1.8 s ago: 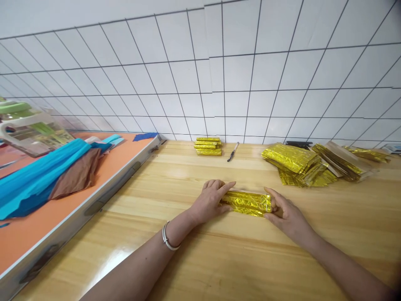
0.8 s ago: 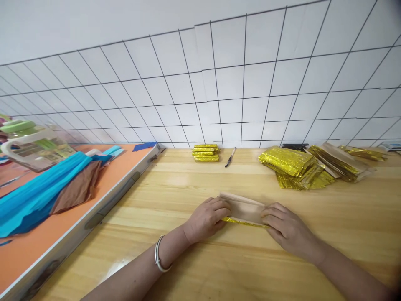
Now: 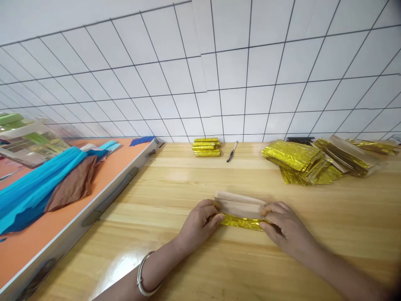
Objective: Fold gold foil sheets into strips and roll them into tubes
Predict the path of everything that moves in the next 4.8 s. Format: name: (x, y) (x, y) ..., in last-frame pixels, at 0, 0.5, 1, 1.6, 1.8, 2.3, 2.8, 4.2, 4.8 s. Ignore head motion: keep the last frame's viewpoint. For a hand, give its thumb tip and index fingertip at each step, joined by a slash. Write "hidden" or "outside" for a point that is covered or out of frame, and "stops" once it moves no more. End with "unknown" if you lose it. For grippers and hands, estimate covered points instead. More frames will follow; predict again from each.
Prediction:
gold foil sheet with tan paper backing: (241, 212) (241, 211) (240, 211) (239, 213) (237, 215) (237, 224) (238, 224) (236, 221) (235, 224)
left hand: (222, 215)/(218, 223) (223, 213)/(220, 218) (230, 234)/(236, 227) (236, 249)/(247, 231) (237, 253)/(246, 233) (240, 258)/(246, 246) (238, 252)/(246, 240) (243, 269)/(240, 243) (240, 269)/(238, 251)
right hand: (265, 224)/(267, 229) (264, 222)/(270, 227) (264, 221)/(270, 226) (263, 222)/(269, 227) (262, 223)/(269, 227) (263, 222)/(267, 224) (261, 263)/(246, 253) (263, 228)/(253, 215) (267, 243)/(247, 231)

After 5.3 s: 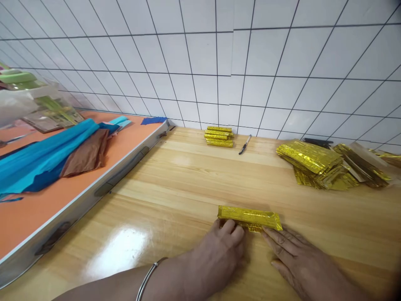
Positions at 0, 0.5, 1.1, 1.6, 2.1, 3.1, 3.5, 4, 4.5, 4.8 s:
gold foil sheet with tan paper backing: (249, 219) (256, 236) (249, 244) (242, 239) (242, 236) (241, 235) (242, 233) (253, 225) stops
left hand: (249, 259)/(240, 248) (243, 249)/(237, 244) (251, 259)/(245, 235) (247, 254)/(248, 226) (246, 255)/(241, 225) (244, 257)/(245, 220) (238, 247)/(248, 216) (242, 252)/(244, 218) (241, 256)/(247, 220) (242, 280)/(247, 222)
right hand: (275, 259)/(262, 236) (290, 294)/(278, 285) (255, 279)/(248, 227) (262, 254)/(249, 228) (255, 253)/(242, 233) (254, 253)/(242, 234) (260, 259)/(245, 242) (282, 227)/(268, 219) (283, 240)/(268, 223) (294, 247)/(272, 226)

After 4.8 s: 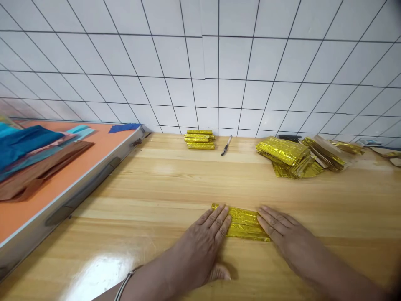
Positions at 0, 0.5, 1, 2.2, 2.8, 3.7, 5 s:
gold foil sheet with tan paper backing: (242, 223) (240, 232) (244, 233) (247, 218) stops
left hand: (232, 279)/(233, 220) outside/(235, 234) outside/(237, 233) (234, 226)/(237, 225) (233, 222)/(238, 221) (232, 221)/(237, 221) (256, 287)/(246, 223)
right hand: (279, 235)/(257, 219) (251, 283)/(243, 241) (263, 285)/(259, 241) (263, 224)/(259, 218) (266, 224)/(262, 219) (269, 218)/(262, 215) (246, 256)/(239, 220)

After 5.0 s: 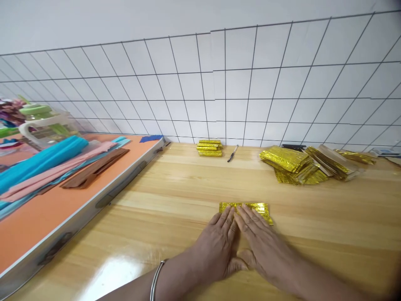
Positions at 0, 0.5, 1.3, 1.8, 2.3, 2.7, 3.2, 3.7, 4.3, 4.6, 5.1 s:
gold foil sheet with tan paper backing: (244, 212) (243, 216) (247, 216) (257, 213) (244, 216) (240, 215) (239, 214) (238, 214) (241, 215) (243, 215) (246, 214)
left hand: (248, 271)/(243, 219) (232, 271)/(234, 220) (253, 249)/(252, 210) (243, 246)/(253, 213) (243, 246)/(246, 209) unknown
right hand: (241, 246)/(237, 215) (252, 255)/(249, 220) (253, 255)/(251, 220) (231, 239)/(235, 207) (244, 242)/(244, 209) (246, 243)/(240, 213) (245, 242)/(239, 213) (250, 239)/(241, 214) (257, 252)/(243, 224) (265, 249)/(249, 226) (285, 249)/(270, 229)

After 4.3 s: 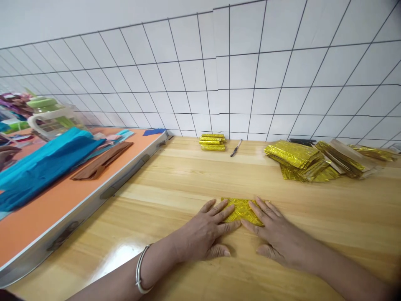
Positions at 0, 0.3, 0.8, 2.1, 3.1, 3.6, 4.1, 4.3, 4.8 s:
right hand: (259, 250)/(245, 220) (268, 247)/(252, 222) (289, 248)/(274, 227) (249, 234)/(242, 207) (267, 238)/(256, 208) unknown

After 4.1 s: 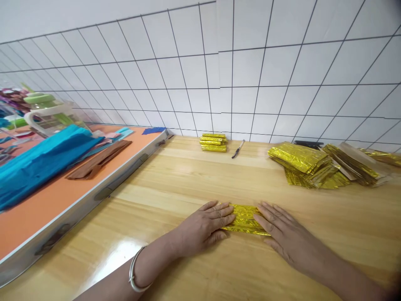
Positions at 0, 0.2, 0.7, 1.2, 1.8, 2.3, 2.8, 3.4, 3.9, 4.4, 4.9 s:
gold foil sheet with tan paper backing: (247, 219) (246, 218) (246, 219) (247, 219) (247, 219) (249, 221) (237, 221) (255, 215) (240, 219) (246, 227) (244, 229)
left hand: (226, 235)/(238, 218) (226, 231)/(234, 222) (225, 231)/(231, 225) (228, 225)/(228, 225) (227, 261)/(236, 220) (220, 264)/(236, 226) (217, 266)/(232, 229) (252, 218)/(245, 193) (240, 226)/(238, 199) (240, 243)/(243, 211) (241, 254)/(242, 216)
right hand: (269, 238)/(255, 218) (273, 235)/(257, 224) (276, 236)/(259, 226) (269, 234)/(260, 224) (270, 258)/(251, 234) (281, 261)/(262, 240) (239, 232)/(231, 207) (240, 233)/(230, 210) (239, 233)/(235, 205) (239, 238)/(235, 206) unknown

